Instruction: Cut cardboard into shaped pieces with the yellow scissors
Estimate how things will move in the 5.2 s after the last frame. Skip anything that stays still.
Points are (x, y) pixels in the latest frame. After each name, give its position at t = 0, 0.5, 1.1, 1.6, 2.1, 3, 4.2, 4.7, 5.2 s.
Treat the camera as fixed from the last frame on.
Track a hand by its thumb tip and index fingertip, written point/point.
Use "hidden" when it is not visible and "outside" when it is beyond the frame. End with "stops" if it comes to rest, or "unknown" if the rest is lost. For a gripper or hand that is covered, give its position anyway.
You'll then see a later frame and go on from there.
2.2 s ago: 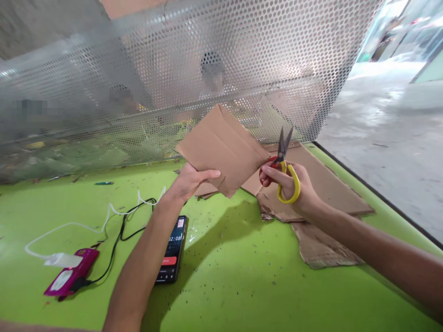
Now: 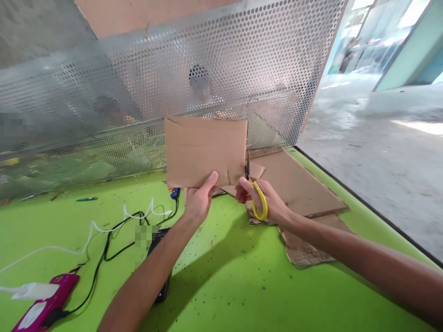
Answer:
rectangular brown cardboard piece: (206, 152) (204, 157) (203, 161) (196, 157) (183, 151) (198, 153) (205, 156) (204, 156) (177, 140)
scissors with yellow and red handles: (251, 186) (254, 183) (255, 183) (260, 177) (243, 201) (245, 198) (246, 194) (245, 195) (240, 218)
left hand: (219, 171)/(211, 162) (223, 174)/(213, 167) (225, 176)/(211, 166) (221, 173)/(209, 165) (205, 165)/(191, 157) (217, 171)/(216, 174) (224, 175)/(223, 179) (220, 174)/(218, 180) (175, 155)/(172, 154)
right hand: (238, 178)/(239, 194) (241, 175)/(246, 192) (244, 169)/(247, 193) (245, 168)/(250, 187) (228, 198)/(238, 215) (228, 190)/(238, 213) (230, 189)/(241, 205) (229, 189)/(239, 210) (221, 223)/(244, 227)

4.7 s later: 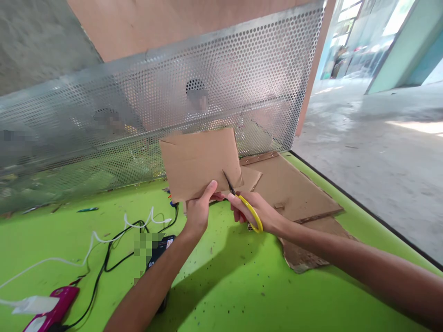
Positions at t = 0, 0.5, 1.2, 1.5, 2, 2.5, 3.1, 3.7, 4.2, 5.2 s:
rectangular brown cardboard piece: (201, 164) (175, 151) (218, 215) (224, 192) (199, 164) (189, 159) (200, 164) (203, 165) (194, 160) (203, 164)
scissors with yellow and red handles: (242, 201) (237, 223) (252, 187) (261, 176) (252, 188) (244, 204) (245, 204) (248, 204) stops
left hand: (217, 181)/(215, 186) (174, 164)/(171, 164) (208, 200)/(203, 200) (208, 181)/(198, 168) (186, 170)/(180, 166) (175, 168)/(168, 162) (185, 171)/(178, 163) (188, 171)/(181, 165) (180, 169)/(172, 161) (188, 171)/(181, 163)
right hand: (226, 196)/(236, 216) (218, 228)/(242, 232) (237, 191)/(247, 197) (244, 177)/(257, 184) (236, 185)/(245, 197) (228, 207)/(241, 215) (228, 204)/(243, 214) (231, 207)/(247, 216) stops

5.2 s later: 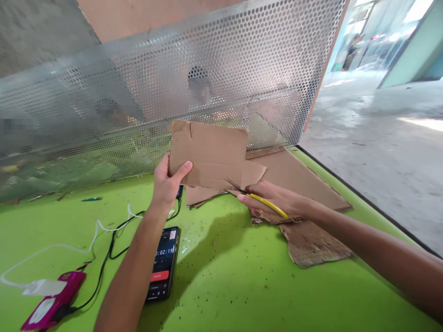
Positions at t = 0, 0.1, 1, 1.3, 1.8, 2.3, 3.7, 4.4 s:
right hand: (237, 199)/(252, 209) (238, 198)/(253, 208) (238, 200)/(258, 209) (234, 196)/(255, 207) (233, 196)/(257, 205) (234, 195)/(258, 205) stops

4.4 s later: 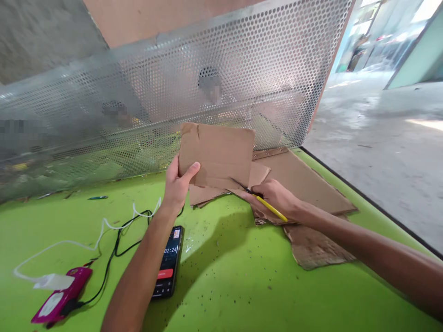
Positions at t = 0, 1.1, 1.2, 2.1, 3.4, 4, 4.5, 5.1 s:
rectangular brown cardboard piece: (216, 157) (222, 176) (223, 176) (234, 189) (235, 235) (237, 187) (221, 175) (209, 171)
scissors with yellow and red handles: (258, 198) (257, 191) (258, 190) (265, 198) (272, 192) (289, 176) (277, 186) (269, 194)
left hand: (201, 163)/(192, 153) (206, 177)/(204, 167) (208, 180)/(205, 168) (224, 202)/(229, 187) (232, 218)/(231, 210) (225, 194)/(223, 184) (201, 163)/(196, 167) (185, 156)/(181, 160)
right hand: (241, 194)/(263, 203) (242, 193)/(265, 196) (245, 192)/(267, 194) (254, 191)/(268, 198) (254, 193)/(250, 194) (270, 171)/(274, 168) (260, 187)/(261, 181) (252, 194)/(256, 191)

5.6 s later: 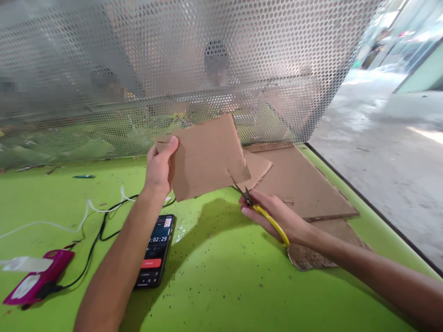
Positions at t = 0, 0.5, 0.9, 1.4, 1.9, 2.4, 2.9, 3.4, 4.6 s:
rectangular brown cardboard piece: (204, 158) (217, 165) (217, 165) (220, 164) (238, 146) (202, 126) (223, 142) (226, 146) (227, 133)
scissors with yellow and red handles: (257, 208) (259, 209) (259, 204) (261, 203) (267, 195) (253, 209) (255, 208) (257, 206) (261, 202)
left hand: (179, 137)/(174, 141) (195, 143)/(190, 147) (195, 143)/(190, 147) (196, 144)/(193, 145) (226, 171)/(217, 161) (176, 135)/(173, 143) (200, 145)/(198, 143) (217, 163)/(210, 156) (224, 159)/(215, 152)
right hand: (242, 209)/(245, 210) (240, 207)/(242, 209) (240, 207)/(242, 199) (241, 202)/(246, 202) (250, 189)/(252, 191) (242, 206)/(235, 207) (244, 203)/(238, 208) (244, 204)/(239, 206) (248, 194)/(243, 201)

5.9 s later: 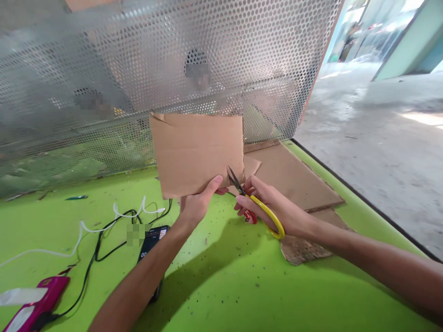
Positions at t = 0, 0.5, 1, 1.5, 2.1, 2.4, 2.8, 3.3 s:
rectangular brown cardboard piece: (199, 154) (193, 151) (200, 151) (207, 159) (207, 163) (208, 163) stops
left hand: (220, 177)/(219, 185) (215, 174)/(215, 180) (219, 177)/(219, 185) (226, 181)/(227, 191) (229, 181)/(231, 192) stops

